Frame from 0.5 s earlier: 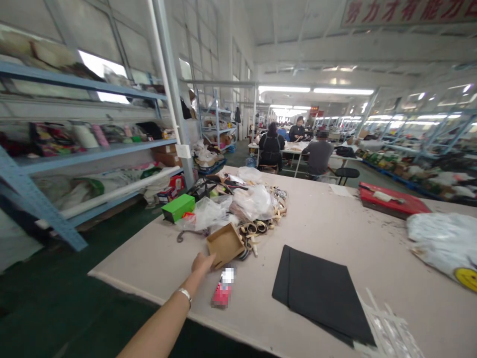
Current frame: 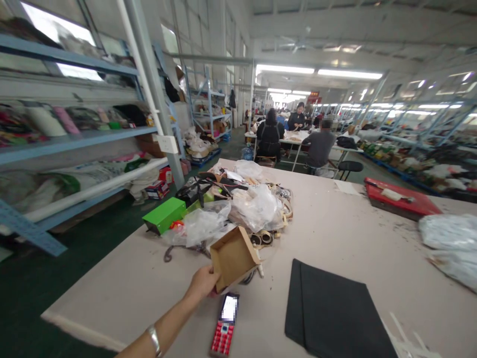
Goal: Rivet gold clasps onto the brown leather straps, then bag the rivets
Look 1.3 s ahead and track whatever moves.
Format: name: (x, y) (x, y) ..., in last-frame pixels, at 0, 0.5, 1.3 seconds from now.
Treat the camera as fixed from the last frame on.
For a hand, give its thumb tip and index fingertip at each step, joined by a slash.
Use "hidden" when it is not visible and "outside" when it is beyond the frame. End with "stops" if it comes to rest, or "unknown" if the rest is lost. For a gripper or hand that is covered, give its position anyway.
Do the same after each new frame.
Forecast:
small brown cardboard box: (235, 258) (246, 198) (246, 198)
red keypad mobile phone: (226, 323) (226, 323) (272, 304)
left hand: (224, 268)/(222, 275) (238, 224)/(236, 223) unknown

